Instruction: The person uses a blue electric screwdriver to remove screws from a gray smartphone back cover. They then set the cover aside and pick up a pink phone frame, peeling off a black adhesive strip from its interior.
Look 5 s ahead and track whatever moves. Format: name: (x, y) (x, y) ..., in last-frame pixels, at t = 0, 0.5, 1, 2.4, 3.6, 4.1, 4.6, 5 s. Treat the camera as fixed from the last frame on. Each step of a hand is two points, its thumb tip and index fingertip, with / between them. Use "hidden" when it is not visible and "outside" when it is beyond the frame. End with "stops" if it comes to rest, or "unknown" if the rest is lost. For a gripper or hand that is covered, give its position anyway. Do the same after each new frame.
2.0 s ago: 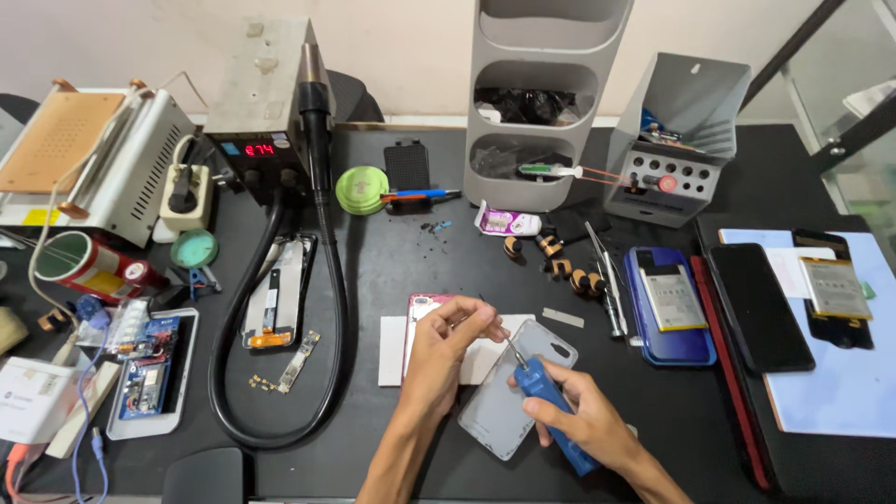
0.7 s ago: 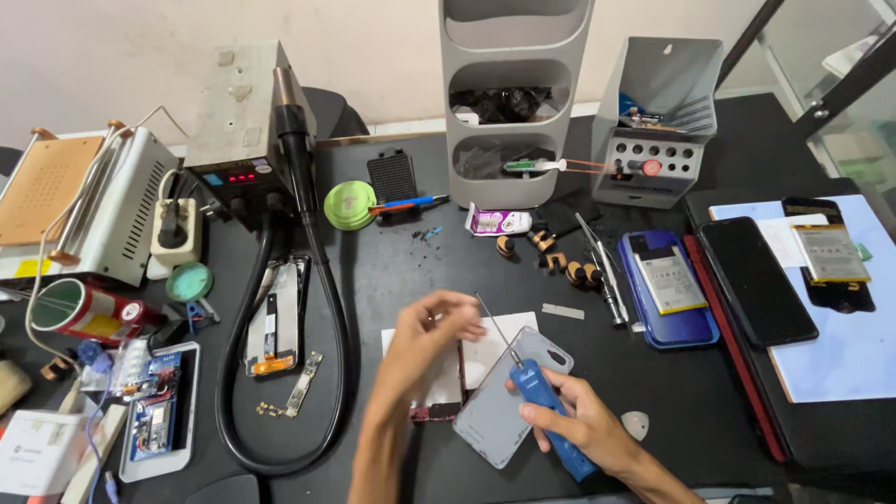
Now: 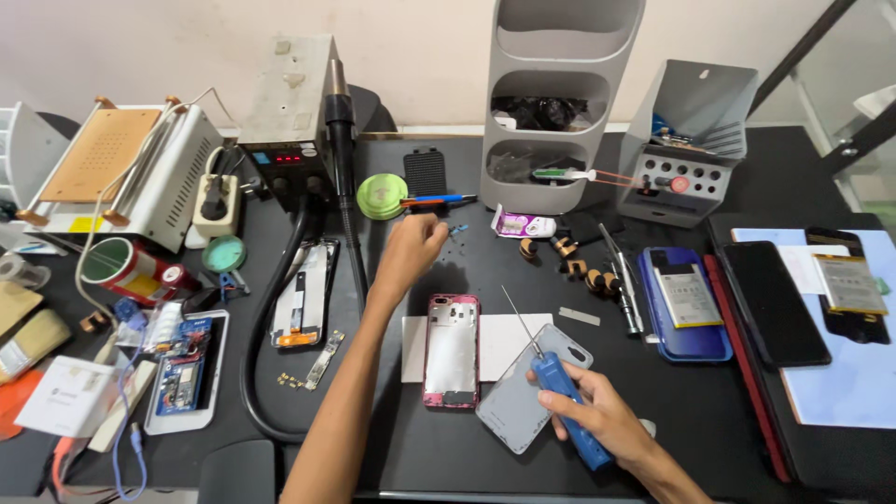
blue electric screwdriver: (568, 406) (601, 382) (604, 361) (617, 353) stops
pink phone frame: (451, 351) (451, 351) (454, 334) (510, 357) (524, 373) stops
gray smartphone back cover: (529, 391) (564, 372) (575, 343) stops
left hand: (443, 225)/(430, 236) (441, 267)/(426, 265) (475, 359)/(420, 317) (500, 349)/(489, 327) (517, 360)/(500, 345) (513, 362)/(501, 327) stops
right hand: (541, 397)/(528, 381) (571, 388)/(560, 370) (570, 395)/(595, 350) (547, 404)/(535, 372) (556, 389)/(546, 379) (562, 383)/(545, 368) (559, 381)/(542, 363) (564, 377)/(550, 377)

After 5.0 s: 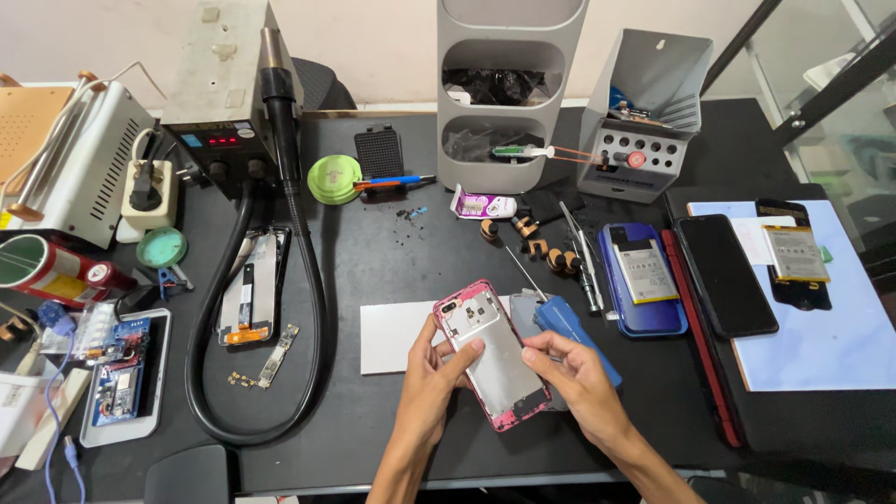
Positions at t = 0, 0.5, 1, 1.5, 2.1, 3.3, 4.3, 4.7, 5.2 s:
blue electric screwdriver: (573, 335) (573, 335) (573, 335) (573, 335) (551, 325) (512, 362) (537, 332) (484, 338) (484, 338)
pink phone frame: (491, 356) (496, 358) (511, 338) (488, 364) (426, 317) (439, 356) (435, 355) (426, 409) (424, 410)
left hand: (480, 342)/(469, 307) (481, 342)/(472, 325) (406, 292)/(494, 318) (506, 359)/(521, 358) (438, 320)/(451, 300) (456, 332)/(467, 322) (444, 350)/(461, 325) (446, 415)/(454, 422) (446, 418)/(448, 426)
right hand: (530, 356)/(517, 357) (532, 353)/(521, 357) (569, 327)/(560, 299) (570, 326)/(575, 291) (558, 351)/(583, 311) (523, 388)/(534, 357) (550, 342)/(579, 292) (458, 364)/(449, 367) (466, 377)/(457, 375)

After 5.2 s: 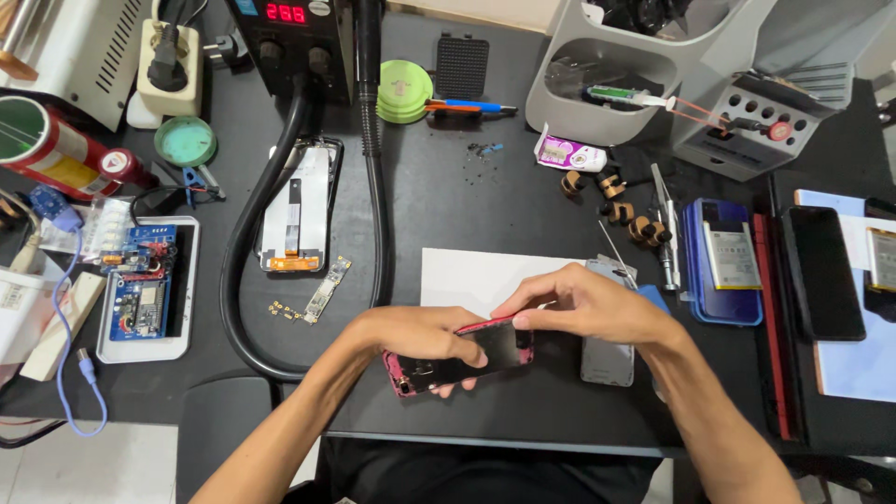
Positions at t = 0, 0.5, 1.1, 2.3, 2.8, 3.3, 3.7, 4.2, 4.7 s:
pink phone frame: (459, 356) (460, 361) (469, 370) (469, 283) (466, 276) (461, 275) (466, 280) (459, 271) (472, 285)
left hand: (480, 366)/(478, 372) (479, 371)/(477, 377) (489, 371)/(498, 370) (477, 287)/(480, 267) (477, 282)/(479, 262) (471, 282)/(473, 262) (478, 287)/(479, 265) (471, 279)/(474, 258) (488, 293)/(485, 268)
right hand: (513, 329)/(499, 325) (512, 332)/(502, 329) (487, 307)/(504, 323) (519, 283)/(513, 281) (528, 281)/(513, 275) (558, 248)/(544, 238) (519, 286)/(499, 268) (518, 283)/(498, 266) (517, 278)/(515, 285)

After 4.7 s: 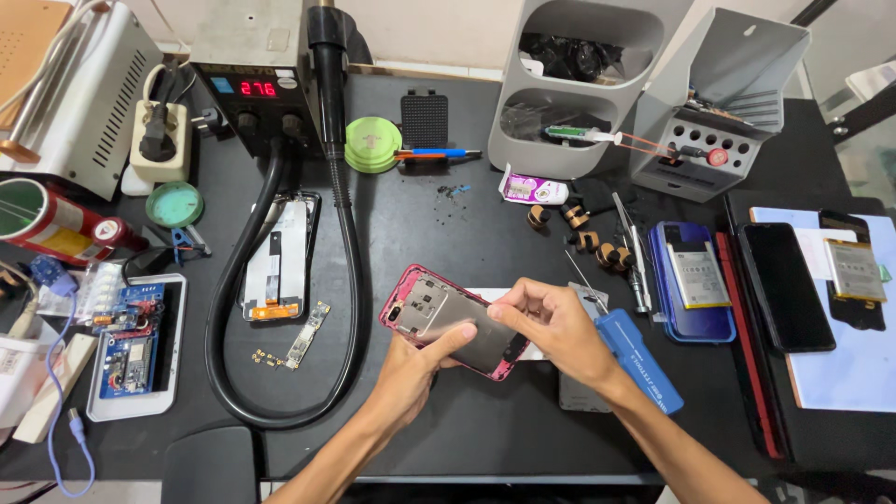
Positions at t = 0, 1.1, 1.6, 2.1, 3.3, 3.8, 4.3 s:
right hand: (497, 312)/(496, 319) (491, 317)/(489, 317) (488, 310)/(502, 325) (511, 300)/(489, 279) (482, 308)/(503, 327) (484, 309)/(498, 327) (490, 313)/(499, 328)

